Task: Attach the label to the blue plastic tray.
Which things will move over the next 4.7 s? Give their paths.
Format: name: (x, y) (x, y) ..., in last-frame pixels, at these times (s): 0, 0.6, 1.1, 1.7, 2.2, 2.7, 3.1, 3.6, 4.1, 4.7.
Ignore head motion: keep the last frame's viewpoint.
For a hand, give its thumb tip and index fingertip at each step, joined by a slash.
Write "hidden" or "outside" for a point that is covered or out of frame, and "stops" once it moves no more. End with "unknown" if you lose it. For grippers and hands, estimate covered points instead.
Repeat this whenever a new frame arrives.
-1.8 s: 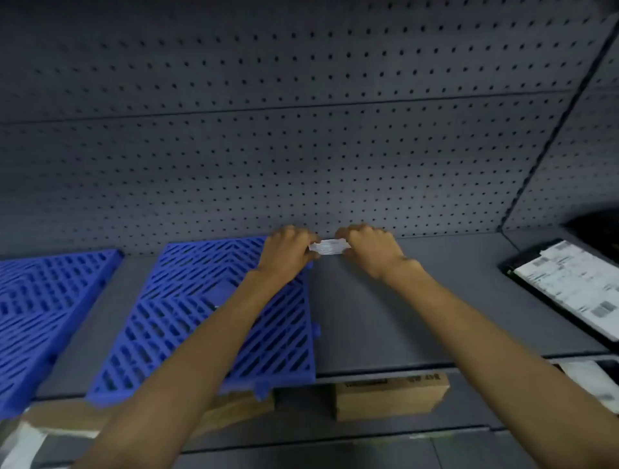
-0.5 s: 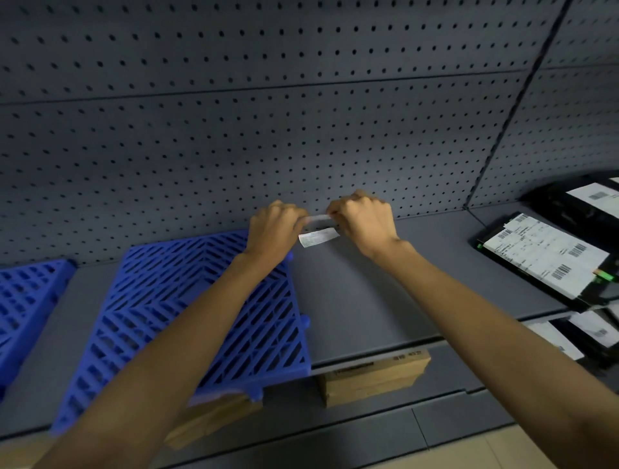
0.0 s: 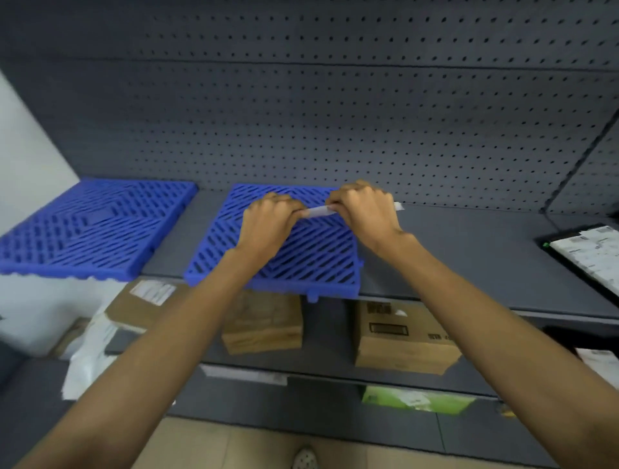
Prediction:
white paper label: (317, 211) (112, 227) (58, 251) (59, 258) (46, 259) stops
white paper label: (399, 206) (399, 206) (399, 206) (399, 206) (399, 206) (399, 206) (399, 206) (383, 208) (388, 202) (309, 242)
left hand: (304, 209)/(301, 207) (78, 234)/(87, 225) (15, 256)/(33, 247) (22, 259)/(32, 253) (162, 230)/(175, 217) (346, 217)/(355, 208) (378, 207)/(381, 198) (382, 211)/(377, 200) (383, 202)/(377, 196) (291, 239)/(295, 233)
right hand: (336, 201)/(333, 204) (111, 215)/(115, 215) (52, 252)/(61, 246) (39, 262)/(58, 245) (196, 240)/(208, 230) (402, 235)/(405, 227) (420, 219)/(416, 213) (402, 203)/(396, 201) (404, 196)/(398, 194) (338, 241)/(317, 231)

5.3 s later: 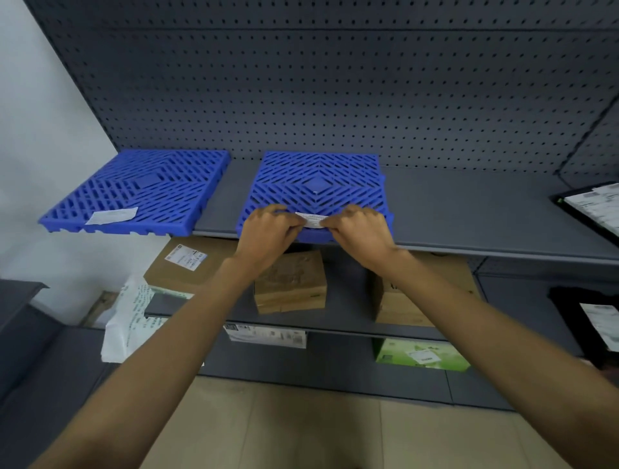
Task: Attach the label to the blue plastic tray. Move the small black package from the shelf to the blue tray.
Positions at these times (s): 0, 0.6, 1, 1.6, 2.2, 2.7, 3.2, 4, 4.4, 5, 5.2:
small black package with white label: (598, 213) (598, 213) (598, 213) (598, 213) (598, 213) (578, 208) (575, 203) (332, 287) (167, 272) (86, 155) (95, 143)
small black package with white label: (611, 195) (611, 195) (611, 195) (611, 195) (611, 195) (611, 209) (573, 192) (330, 229) (213, 213) (143, 151) (153, 142)
left hand: (296, 226)/(297, 220) (330, 234)/(331, 217) (466, 263)/(472, 243) outside outside outside/(582, 203) (602, 232)/(575, 195) (371, 328)/(286, 302) (219, 310)/(105, 293) (120, 191)/(47, 158) (119, 176)/(68, 145)
right hand: (337, 222)/(325, 219) (385, 239)/(381, 232) (547, 292)/(539, 291) outside outside outside outside/(607, 183) (384, 267)/(360, 211) (253, 249)/(241, 192) (155, 170)/(157, 128) (155, 159)/(163, 123)

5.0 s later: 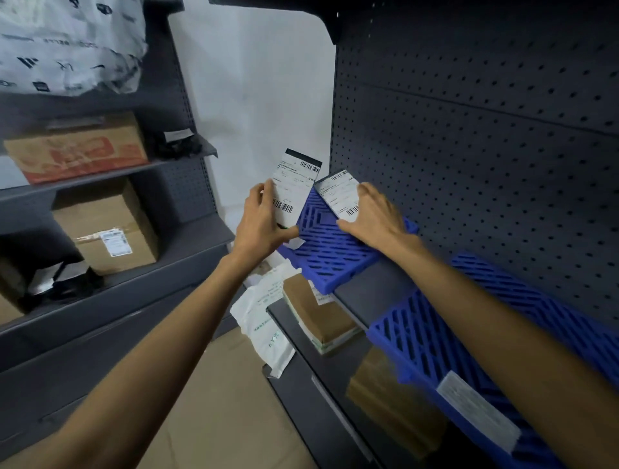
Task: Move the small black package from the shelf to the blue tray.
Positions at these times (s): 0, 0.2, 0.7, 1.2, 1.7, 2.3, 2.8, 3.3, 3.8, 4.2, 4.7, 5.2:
small black package with white label: (293, 189) (309, 179) (314, 193) (310, 198) stops
small black package with white label: (340, 195) (352, 187) (355, 206) (364, 219) stops
left hand: (298, 227)/(270, 179) (309, 209)/(292, 170) (312, 212)/(304, 192) (346, 218)/(348, 204) outside unknown
right hand: (337, 220)/(362, 184) (344, 208)/(372, 178) (340, 218)/(371, 207) (395, 245)/(416, 239) outside unknown

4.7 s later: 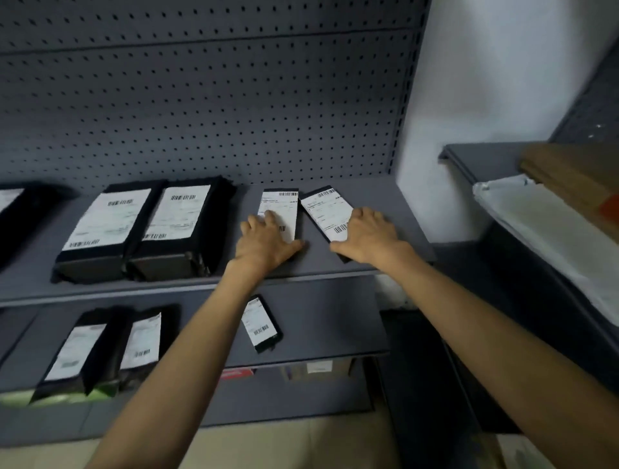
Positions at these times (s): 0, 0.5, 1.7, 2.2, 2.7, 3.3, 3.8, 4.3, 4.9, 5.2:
small black package with white label: (279, 215) (203, 178) hidden hidden outside outside outside outside outside outside
small black package with white label: (330, 215) (273, 176) outside outside outside outside outside outside outside outside
left hand: (306, 240)/(267, 210) (226, 218)/(174, 172) unknown
right hand: (329, 244)/(357, 210) (281, 208)/(303, 173) outside outside outside outside outside outside outside outside

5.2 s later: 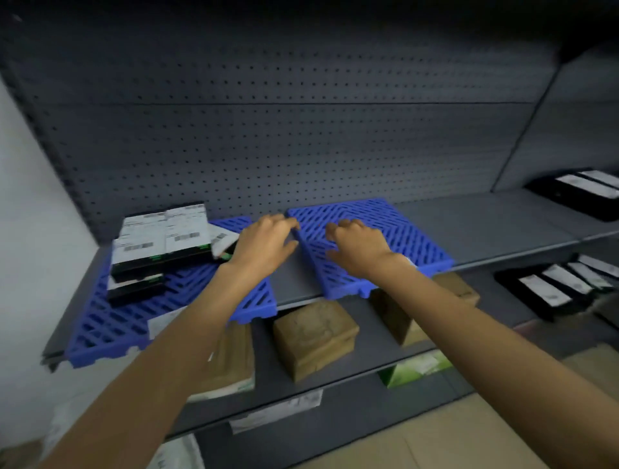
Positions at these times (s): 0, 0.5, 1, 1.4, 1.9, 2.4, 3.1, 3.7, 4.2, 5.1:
small black package with white label: hidden (588, 275) (588, 275) (588, 275) (588, 275) (588, 275) (588, 275) (589, 272) (593, 274) outside
small black package with white label: hidden (601, 265) (601, 265) (601, 265) (601, 265) (601, 265) (601, 265) (600, 262) (607, 267) outside
left hand: (296, 240)/(297, 224) (568, 328)/(568, 308) outside outside outside outside outside (617, 280)/(591, 274) outside/(595, 275) outside
right hand: (328, 248)/(332, 231) outside outside outside outside outside outside (615, 274)/(606, 260) outside/(610, 265) outside

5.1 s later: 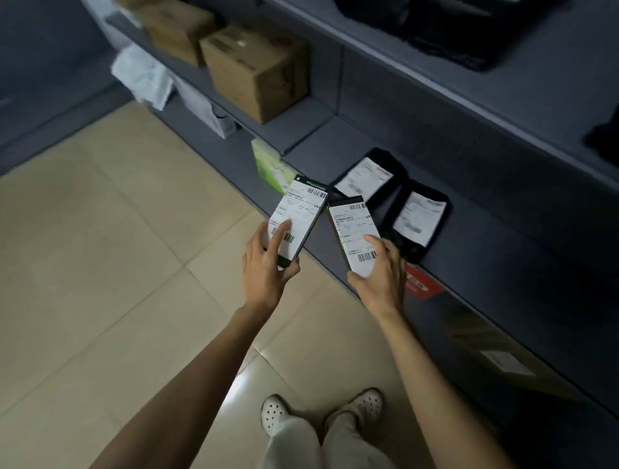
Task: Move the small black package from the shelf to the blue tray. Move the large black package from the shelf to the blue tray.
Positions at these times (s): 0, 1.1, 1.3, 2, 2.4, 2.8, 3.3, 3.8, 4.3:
small black package with white label: (295, 219) outside outside outside outside outside outside outside outside
small black package with white label: (355, 235) outside outside outside outside outside outside outside outside
left hand: (296, 261)/(286, 224) outside outside outside outside outside outside outside outside
right hand: (352, 275)/(365, 237) outside outside outside outside outside outside outside outside

